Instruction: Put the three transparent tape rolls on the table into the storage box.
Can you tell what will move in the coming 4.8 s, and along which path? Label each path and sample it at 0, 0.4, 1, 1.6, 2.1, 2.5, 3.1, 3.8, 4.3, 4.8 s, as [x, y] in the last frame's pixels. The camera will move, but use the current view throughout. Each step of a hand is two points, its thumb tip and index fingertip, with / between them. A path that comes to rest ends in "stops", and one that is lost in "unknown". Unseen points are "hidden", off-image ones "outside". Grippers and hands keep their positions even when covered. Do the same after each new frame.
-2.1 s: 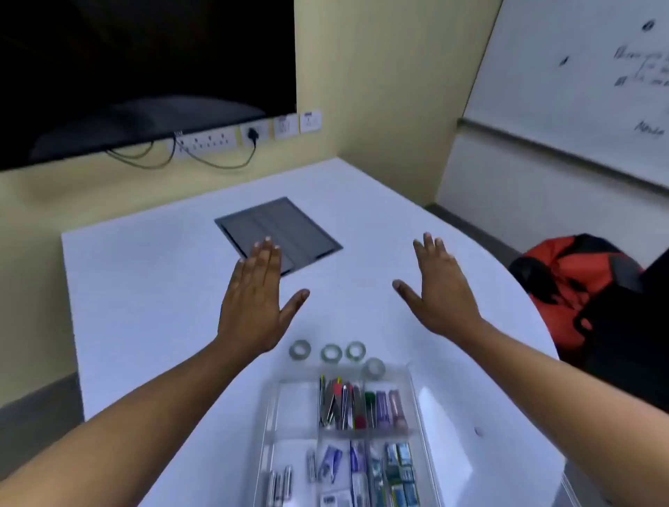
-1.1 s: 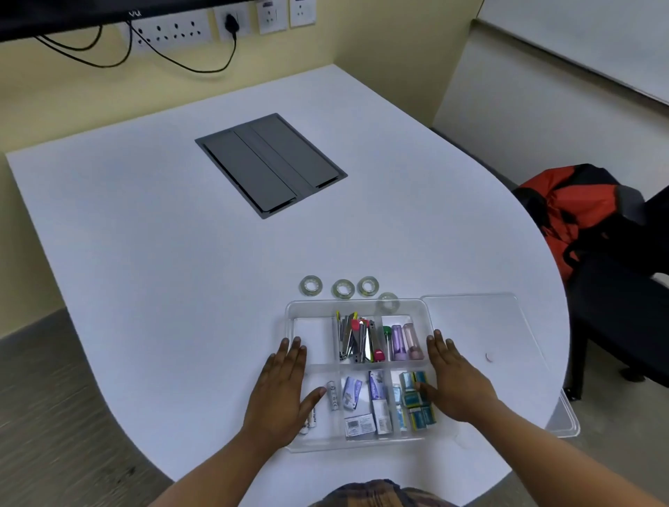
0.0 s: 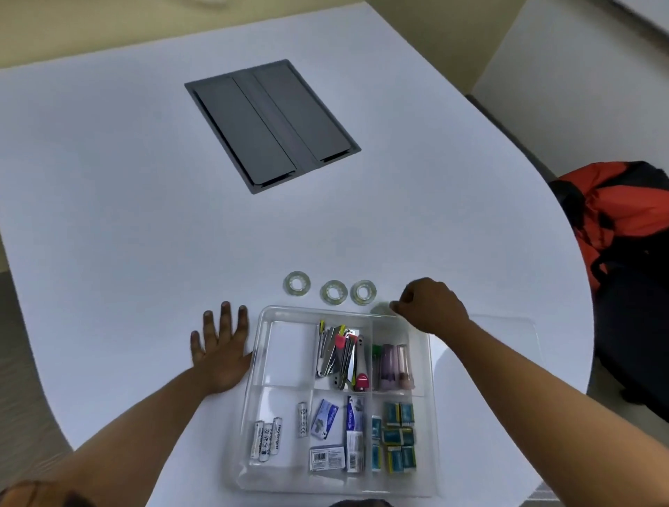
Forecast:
transparent tape roll: [384, 313] [374, 311] [315, 322] [295, 369] stops
transparent tape roll: [363, 292] [363, 292] [363, 292] [363, 292] [363, 292] [364, 289] [293, 341] [279, 360] stops
left hand: [260, 347]/[240, 308] [260, 350]/[242, 309] [260, 348]/[239, 307] [260, 350]/[241, 307] [259, 348]/[238, 307] [260, 348]/[238, 308] [260, 349]/[240, 307] [259, 348]/[239, 306] [268, 287]/[273, 271] [307, 294]/[297, 268]
right hand: [388, 305]/[404, 309] [366, 311]/[394, 302] [302, 331]/[308, 310] [308, 359]/[299, 349] [359, 291]/[363, 272] [355, 300]/[370, 279] [297, 362]/[297, 346] [345, 343]/[346, 318] [377, 338]/[396, 303] [379, 337]/[394, 303]

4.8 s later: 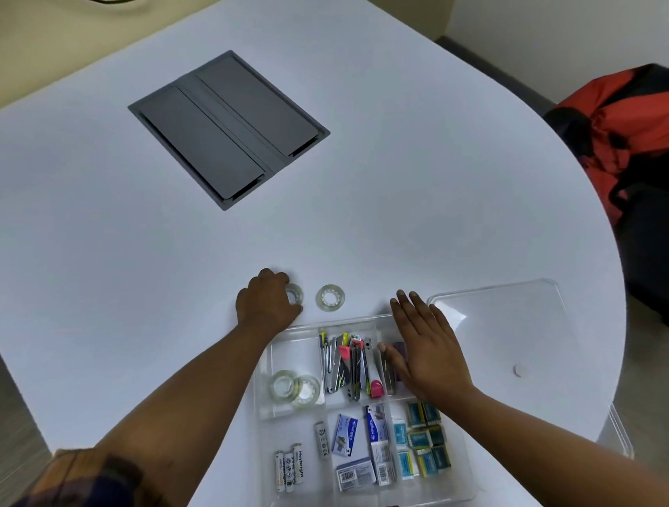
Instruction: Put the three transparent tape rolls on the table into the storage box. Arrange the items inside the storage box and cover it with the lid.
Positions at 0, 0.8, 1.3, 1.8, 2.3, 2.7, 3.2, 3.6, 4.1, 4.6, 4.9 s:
transparent tape roll: [292, 295] [283, 360] [291, 359] stops
transparent tape roll: [330, 298] [330, 298] [330, 298] [329, 298] [330, 293] [294, 324] [298, 366] [305, 367] [301, 367] [304, 358] [301, 357]
left hand: [302, 307]/[287, 281] [288, 387]/[284, 374] [298, 364]/[285, 356] [328, 306]/[316, 287] [332, 306]/[326, 287] [305, 342]/[286, 313] [310, 382]/[294, 347] [232, 402]/[217, 382] [256, 414]/[211, 387] stops
right hand: [385, 340]/[395, 299] [385, 339]/[396, 299] [385, 338]/[395, 299] [385, 338]/[395, 299] [385, 338]/[395, 299] [388, 337]/[397, 300] [384, 347]/[395, 297] [363, 387]/[354, 358] [313, 376]/[313, 368] [322, 373]/[319, 374] [313, 371]/[313, 370]

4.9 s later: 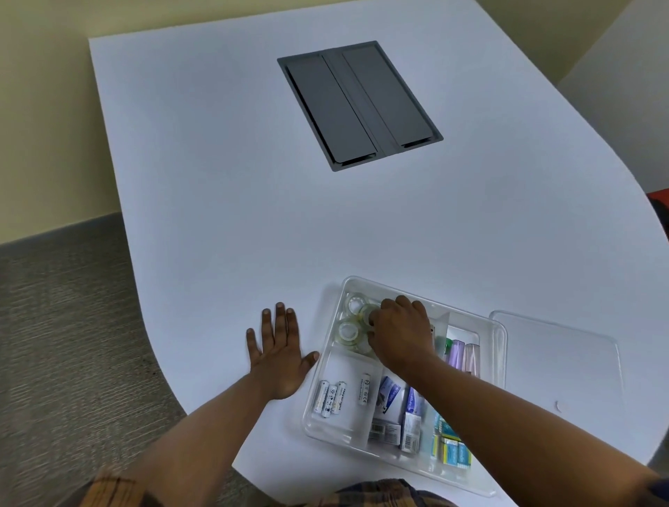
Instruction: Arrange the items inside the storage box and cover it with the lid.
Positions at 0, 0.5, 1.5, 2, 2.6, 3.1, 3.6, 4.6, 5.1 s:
transparent box lid: [562, 392] [562, 392] [562, 392] [562, 392] [562, 392] [562, 392] [562, 392] [607, 373] [502, 262]
transparent tape roll: [348, 331] [348, 331] [348, 331] [359, 330] [364, 339] stops
transparent tape roll: [371, 315] [368, 311] [357, 301] [364, 301] stops
left hand: [314, 350]/[284, 311] [315, 350]/[286, 310] [314, 350]/[286, 310] [314, 349]/[285, 309] [314, 350]/[286, 310] [314, 350]/[285, 310] [312, 348]/[284, 309] [459, 381]/[457, 327] [430, 262]/[420, 189]
right hand: [379, 330]/[377, 329] [374, 334]/[381, 337] [363, 319]/[371, 319] [371, 322]/[373, 311] [371, 336]/[371, 328] [368, 330]/[365, 316] [485, 352]/[498, 324] [590, 430]/[599, 377] [630, 329]/[623, 296]

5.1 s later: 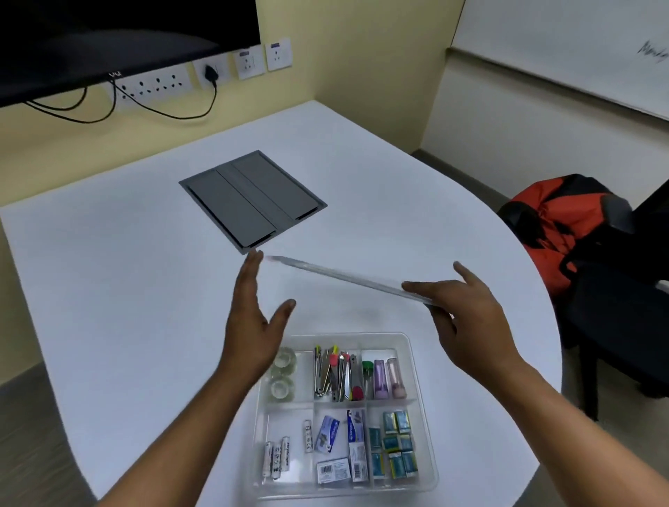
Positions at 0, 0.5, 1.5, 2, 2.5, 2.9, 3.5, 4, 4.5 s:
transparent storage box: [341, 413] [341, 413] [341, 413] [339, 399] [337, 372] stops
transparent box lid: [361, 282] [320, 311] [340, 412] [338, 394] [336, 367] [338, 365] [334, 358] [334, 358] [332, 369]
left hand: [291, 299]/[261, 251] [223, 324]/[223, 320] [277, 428]/[255, 386] [288, 467]/[272, 370] [281, 444]/[271, 348] [277, 395]/[269, 321] [269, 381]/[264, 302] [269, 376]/[263, 298] [264, 290]/[236, 230]
right hand: [433, 299]/[410, 279] [421, 305]/[440, 271] [395, 416]/[419, 374] [385, 477]/[388, 369] [400, 431]/[383, 341] [386, 376]/[382, 308] [386, 368]/[385, 294] [383, 360]/[383, 292] [331, 287]/[353, 222]

